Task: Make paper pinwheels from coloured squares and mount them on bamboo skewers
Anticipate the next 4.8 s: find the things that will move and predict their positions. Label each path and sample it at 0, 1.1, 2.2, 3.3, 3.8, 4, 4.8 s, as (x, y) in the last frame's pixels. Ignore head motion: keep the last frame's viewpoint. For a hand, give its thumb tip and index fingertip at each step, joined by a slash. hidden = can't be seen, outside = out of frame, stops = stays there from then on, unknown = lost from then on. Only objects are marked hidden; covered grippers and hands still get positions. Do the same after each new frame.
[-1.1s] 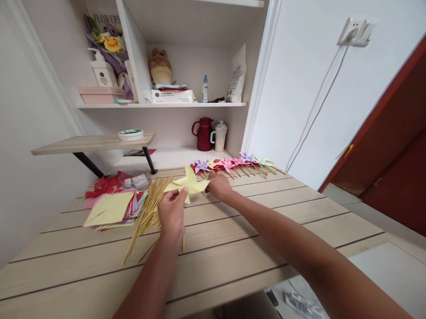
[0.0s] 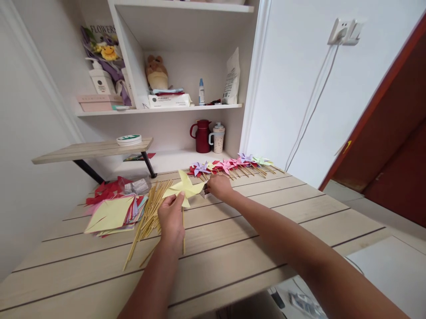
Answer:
small metal pin: hidden (212, 206) hidden (214, 220) (215, 221) hidden hidden
right hand: (207, 190)/(208, 189) (213, 204)/(211, 206) (216, 215)/(214, 217) (218, 218)/(215, 216) (218, 226)/(216, 220) stops

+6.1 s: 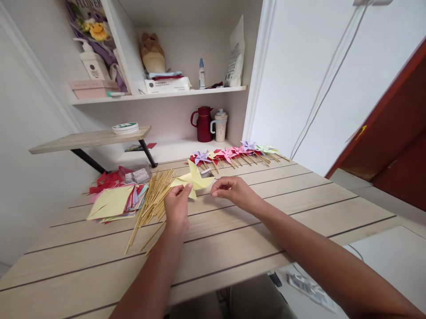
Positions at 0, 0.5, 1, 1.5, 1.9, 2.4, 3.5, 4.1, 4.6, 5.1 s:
yellow paper pinwheel: (194, 180) (204, 179) (209, 179) (210, 179) (210, 178) (210, 179) (214, 183) (215, 192) (217, 197) (217, 183)
left hand: (194, 183)/(190, 186) (202, 185)/(199, 187) (204, 185)/(201, 190) (205, 186)/(203, 192) (204, 187)/(204, 191) (204, 187)/(204, 187) (206, 189)/(208, 190) (204, 191)/(210, 189) (202, 194)/(213, 193) (208, 187)/(204, 181)
right hand: (211, 194)/(213, 195) (212, 187)/(214, 188) (211, 188)/(212, 189) (212, 187)/(214, 190) (211, 186)/(213, 189) (212, 183)/(217, 186) (213, 185)/(212, 183) (218, 187)/(218, 190) (218, 192)/(215, 192) (214, 184)/(214, 183)

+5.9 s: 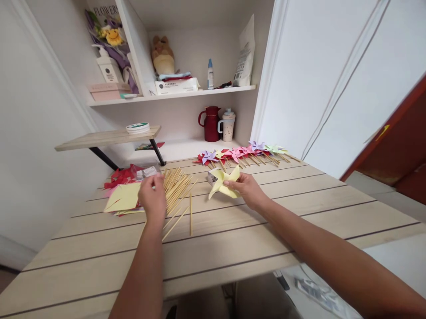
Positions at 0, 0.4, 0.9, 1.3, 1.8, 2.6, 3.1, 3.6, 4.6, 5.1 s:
yellow paper pinwheel: (223, 182) (224, 182) (225, 182) (225, 181) (225, 182) (224, 182) (224, 183) (229, 176) (230, 171) (226, 174)
bamboo skewer: (191, 215) (191, 215) (191, 215) (191, 215) (191, 215) (191, 215) (191, 215) (208, 222) (221, 202) (222, 199)
left hand: (158, 176)/(164, 179) (182, 181)/(185, 185) (181, 203)/(184, 207) (184, 220)/(184, 222) (179, 219)/(179, 222) (184, 213)/(183, 214) (196, 223)/(192, 222) (182, 238)/(190, 241) (208, 207)/(210, 211) (218, 203)/(220, 201)
right hand: (223, 184)/(224, 182) (224, 184)/(224, 183) (224, 183)/(224, 181) (224, 183)/(224, 182) (224, 183)/(225, 181) (224, 184)/(224, 182) (223, 184)/(224, 183) (229, 178)/(228, 175) (230, 171)/(232, 173) (227, 174)/(229, 174)

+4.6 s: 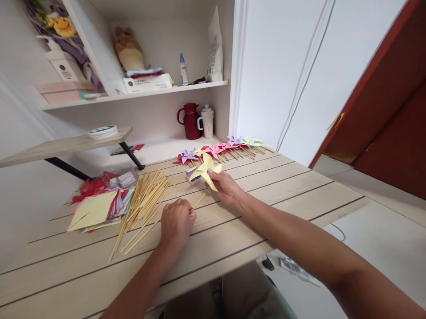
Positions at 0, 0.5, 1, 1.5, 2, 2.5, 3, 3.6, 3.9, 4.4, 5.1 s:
yellow paper pinwheel: (205, 170) (202, 173) (217, 160) (198, 201) (200, 197) (204, 196) (203, 196) (202, 195) stops
bamboo skewer: (196, 204) (198, 200) (189, 187) (187, 182) (193, 184) (188, 182) (195, 185) (200, 186) (203, 185) stops
left hand: (186, 209)/(189, 213) (196, 203)/(199, 201) (191, 190)/(195, 193) (186, 188)/(191, 186) (186, 198)/(195, 189) (183, 194)/(191, 187) (193, 196)/(197, 198) (194, 197)/(201, 196) (193, 197)/(201, 203) (194, 197)/(200, 207) (195, 198)/(196, 213)
right hand: (205, 171)/(208, 172) (202, 174)/(204, 174) (214, 160)/(215, 159) (201, 197)/(197, 197) (207, 191)/(200, 191) (213, 188)/(207, 192) (210, 189)/(204, 190) (210, 188)/(205, 188) stops

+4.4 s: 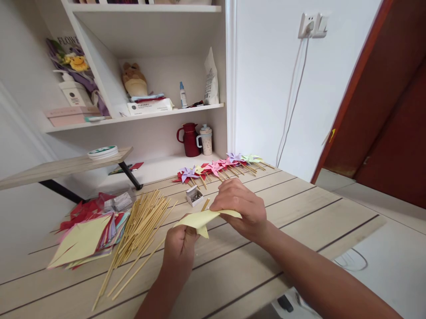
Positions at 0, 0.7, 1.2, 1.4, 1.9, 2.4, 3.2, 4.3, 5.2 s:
yellow paper pinwheel: (205, 218) (206, 218) (207, 220) (208, 222) (215, 231) (214, 230) (206, 214) (210, 216) (209, 213)
bamboo skewer: (204, 206) (206, 206) (205, 210) (205, 212) (201, 224) (201, 222) (197, 212) (199, 214) (196, 220)
left hand: (197, 222)/(203, 234) (197, 223)/(199, 240) (194, 223)/(202, 221) (192, 225)/(200, 221) (193, 238)/(195, 224) (196, 238)/(198, 224) (188, 221)/(192, 216) (190, 225)/(195, 217) (193, 221)/(195, 225)
right hand: (216, 211)/(210, 211) (216, 212)/(209, 210) (215, 212)/(211, 213) (216, 214)/(212, 214) (217, 217)/(209, 213) (219, 214)/(210, 214) (213, 210)/(209, 197) (213, 206)/(209, 206) (211, 205)/(210, 204)

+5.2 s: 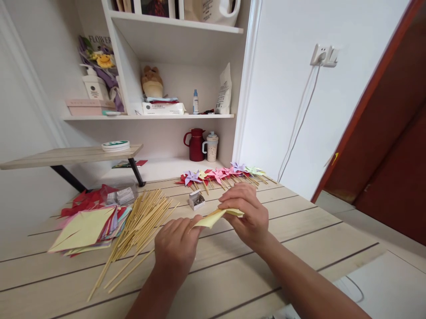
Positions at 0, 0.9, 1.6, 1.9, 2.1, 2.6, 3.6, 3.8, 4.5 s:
yellow paper pinwheel: (216, 216) (191, 191) (173, 191) (174, 191) (176, 190) (180, 183) (171, 185) (177, 183) (175, 182)
bamboo skewer: (202, 222) hidden (183, 225) (185, 221) (187, 220) (190, 215) (188, 209) stops
small metal pin: hidden (191, 191) (173, 191) (174, 191) (176, 190) (180, 183) (171, 185) (177, 183) (176, 182)
left hand: (200, 222)/(201, 227) (186, 205)/(193, 216) (179, 201)/(184, 207) (180, 201)/(183, 205) (184, 203)/(188, 207) (194, 208)/(195, 211) (192, 207)/(194, 210) (193, 207)/(195, 211) (190, 205)/(194, 205)
right hand: (219, 209)/(219, 207) (230, 191)/(234, 174) (187, 234)/(187, 232) (185, 242)/(190, 238) (185, 239)/(192, 238) (193, 218)/(190, 229) (192, 224)/(199, 226) stops

